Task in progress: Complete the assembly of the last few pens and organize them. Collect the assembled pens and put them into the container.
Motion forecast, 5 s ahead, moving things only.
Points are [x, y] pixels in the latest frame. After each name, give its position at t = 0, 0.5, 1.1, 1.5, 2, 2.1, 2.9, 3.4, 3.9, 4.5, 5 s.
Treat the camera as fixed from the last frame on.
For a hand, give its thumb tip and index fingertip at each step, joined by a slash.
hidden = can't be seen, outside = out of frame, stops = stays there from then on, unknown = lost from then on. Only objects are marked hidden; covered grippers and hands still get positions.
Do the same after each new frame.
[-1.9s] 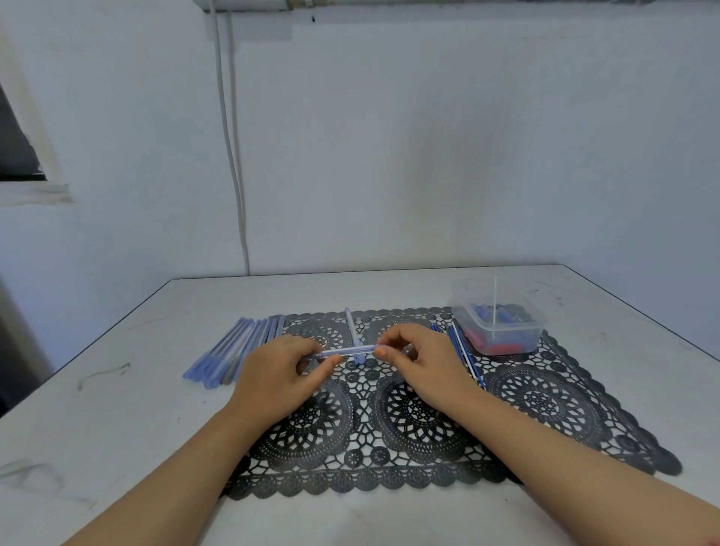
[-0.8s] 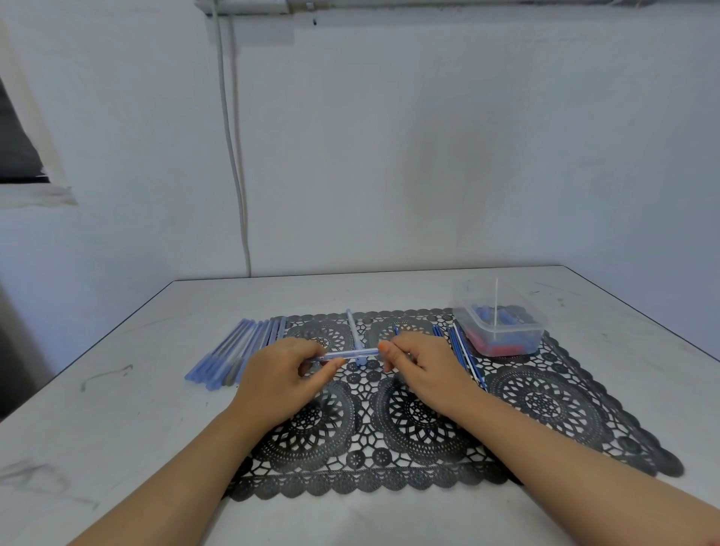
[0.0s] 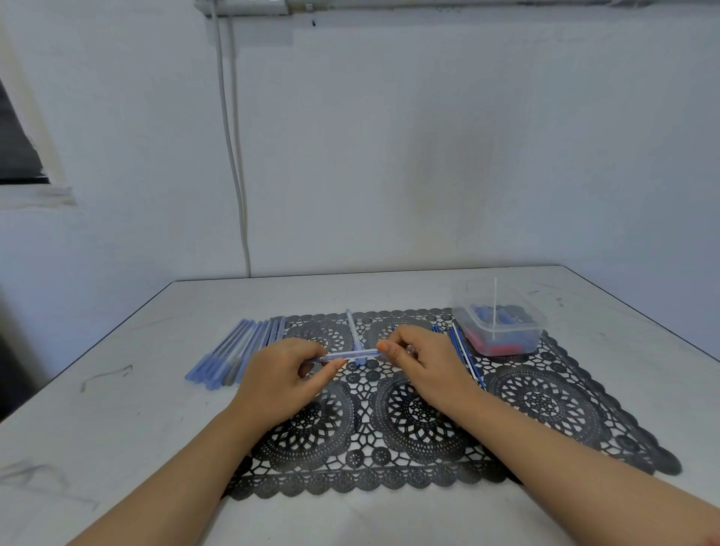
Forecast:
translucent pen with blue refill: [349, 355] [349, 351] [351, 354] [352, 355] [350, 351] [350, 350] [331, 324] [298, 326] [281, 339] [284, 324] [284, 324]
left hand: [340, 359]/[323, 371] [339, 357]/[325, 366] [341, 356]/[330, 366] [345, 354]/[335, 359] [343, 354]/[334, 358] [341, 354]/[335, 357] [319, 337]/[322, 316] [294, 344]/[303, 320] [284, 360]/[309, 327] [309, 345]/[304, 320] [304, 351]/[294, 326]
right hand: [379, 339]/[382, 354] [379, 343]/[373, 348] [386, 332]/[386, 363] [384, 336]/[392, 363] [383, 341]/[377, 351] [384, 340]/[378, 348] [391, 331]/[385, 351] [362, 399]/[367, 343] [361, 399]/[366, 346] [354, 370]/[359, 338] [342, 370]/[348, 351]

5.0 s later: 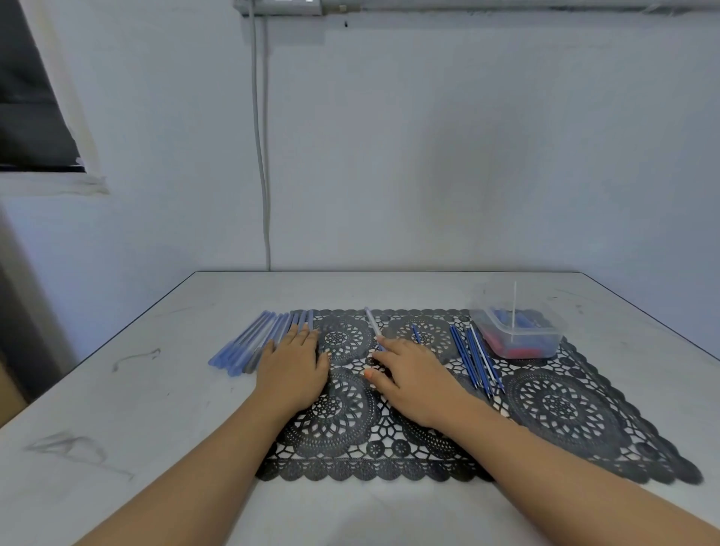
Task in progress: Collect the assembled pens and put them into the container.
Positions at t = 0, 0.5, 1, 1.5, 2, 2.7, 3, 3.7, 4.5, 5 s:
clear pen barrel with blue cap: [377, 332] [397, 356] [392, 348] [401, 339] [388, 342] [380, 339] stops
small translucent blue end plug: [367, 308] [385, 331] [362, 324] [443, 318] [436, 336] hidden hidden hidden hidden hidden
left hand: [326, 344]/[315, 320] [327, 346]/[315, 321] [328, 345]/[317, 319] [378, 360]/[375, 341] [371, 349]/[366, 341] [361, 338]/[362, 339] [357, 337]/[354, 344] [346, 331]/[343, 346] [349, 335]/[345, 353] [350, 337]/[344, 357]
right hand: [364, 365]/[368, 346] [392, 362]/[386, 336] [400, 354]/[390, 309] [386, 346]/[397, 336] [389, 348]/[393, 337] [406, 344]/[399, 326] [406, 348]/[400, 335] [423, 355]/[396, 325] [406, 341]/[402, 332] [416, 347]/[405, 325]

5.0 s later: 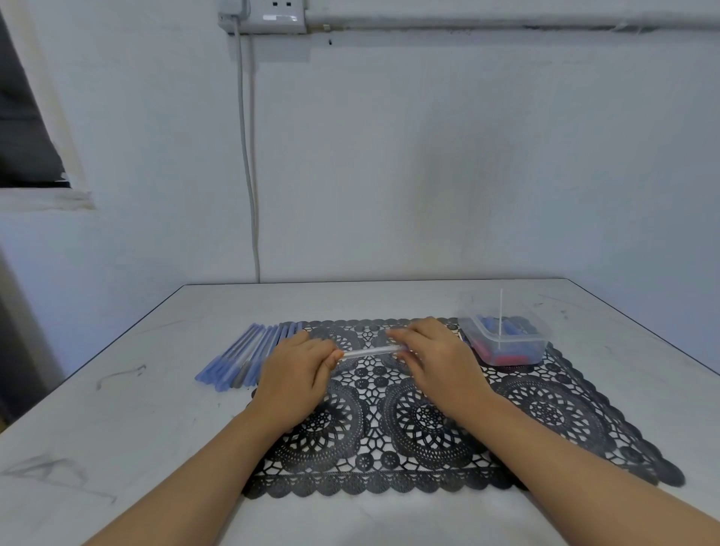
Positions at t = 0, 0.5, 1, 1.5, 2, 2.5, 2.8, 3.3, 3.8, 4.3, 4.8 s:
clear pen barrel with blue cap: [362, 352] [357, 351] [351, 346] [346, 348] [339, 339] [330, 332] [329, 332] [330, 334] [333, 335] [336, 342] [336, 343]
white pen refill: hidden hidden hidden hidden [387, 334] [383, 315] [383, 315] [385, 318] [385, 322] [385, 329] [384, 336]
left hand: [337, 348]/[332, 368] [341, 352]/[329, 370] [335, 338]/[332, 341] [334, 340]/[333, 339] [329, 339]/[329, 340] [320, 334]/[320, 339] [320, 334]/[320, 339] [322, 336]/[322, 342] [324, 338]/[323, 342] [336, 343]/[330, 346] [334, 343]/[329, 345]
right hand: [403, 357]/[392, 334] [409, 363]/[391, 344] [400, 364]/[388, 353] [395, 357]/[382, 355] [408, 331]/[390, 309] [423, 324]/[416, 315] [397, 354]/[390, 355] [393, 369]/[374, 365] [406, 338]/[392, 333] [399, 350]/[380, 325] [410, 342]/[399, 330]

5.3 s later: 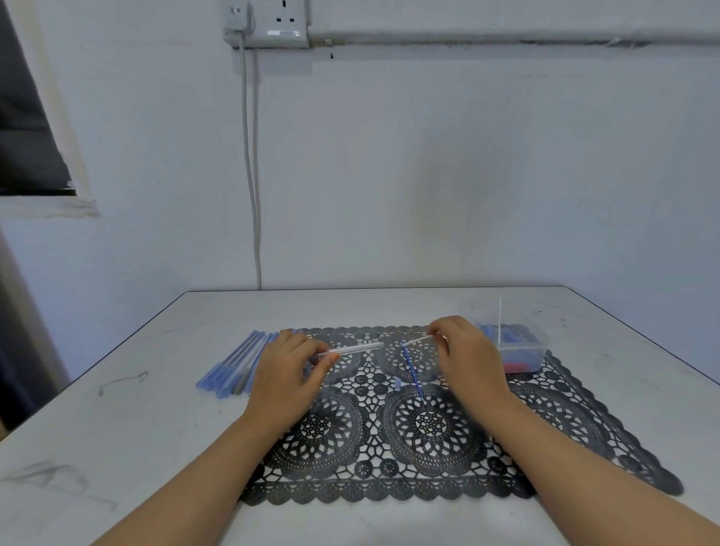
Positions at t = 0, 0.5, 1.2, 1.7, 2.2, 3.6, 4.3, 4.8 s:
white pen refill: [417, 339] [438, 383] [444, 381] stops
white pen refill: [499, 322] [499, 322] [499, 322] [503, 309] [495, 299] [453, 342] [394, 348] [390, 348]
right hand: [437, 336]/[429, 332] [449, 368]/[430, 377] [452, 318]/[436, 316] [471, 322]/[491, 333] [478, 315]/[485, 340] [424, 362]/[385, 337] [407, 346]/[394, 340] [402, 337]/[412, 332]

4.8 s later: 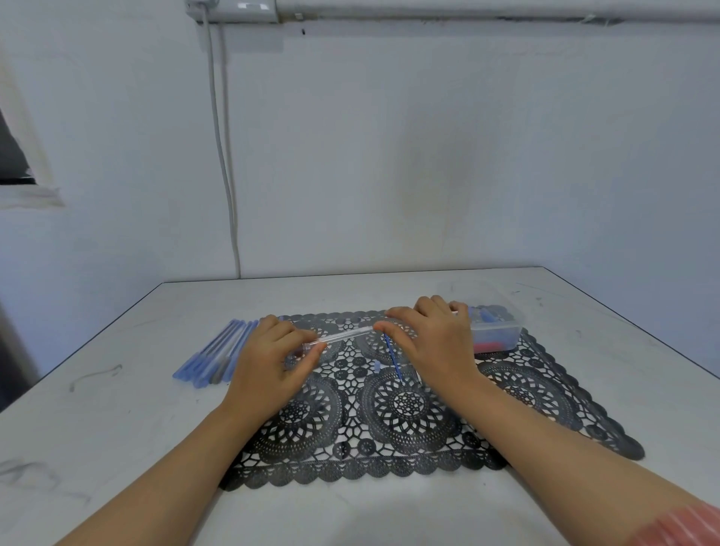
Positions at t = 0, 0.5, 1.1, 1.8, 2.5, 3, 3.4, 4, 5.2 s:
white pen refill: [362, 330] [357, 337] [344, 346] [347, 333] [348, 336] [347, 338] [348, 338] [351, 342] [336, 328]
right hand: [379, 319]/[390, 315] [379, 327]/[371, 316] [389, 359]/[337, 323] [401, 339]/[379, 337] [386, 331]/[375, 321] [378, 334]/[371, 324] [377, 332]/[370, 315] [382, 323]/[367, 316] [362, 373]/[340, 368]

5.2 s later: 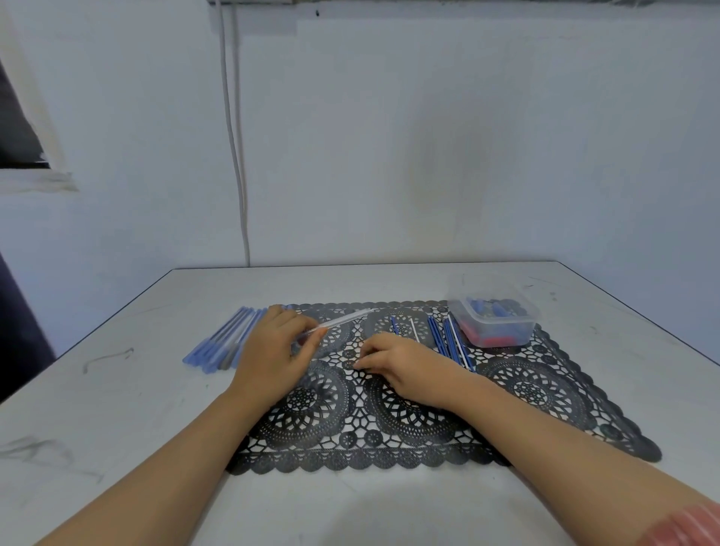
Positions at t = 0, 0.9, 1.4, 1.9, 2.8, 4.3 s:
clear pen barrel with blue cap: [326, 324] [335, 330] [341, 335] [343, 336] [346, 336] [306, 326]
small translucent blue end plug: hidden [391, 316] [389, 325] [388, 329] [388, 328] [334, 310]
white pen refill: [347, 317] [353, 324] [357, 332] [359, 333] [361, 333] [317, 319]
left hand: [325, 328]/[320, 331] [330, 333]/[327, 336] [335, 337]/[333, 340] [339, 335]/[336, 340] [341, 335]/[340, 340] [315, 335]/[315, 319]
right hand: [371, 364]/[349, 358] [395, 325]/[385, 310] [387, 327]/[377, 303] [402, 330]/[370, 311] [390, 315]/[387, 330] [401, 311]/[404, 331]

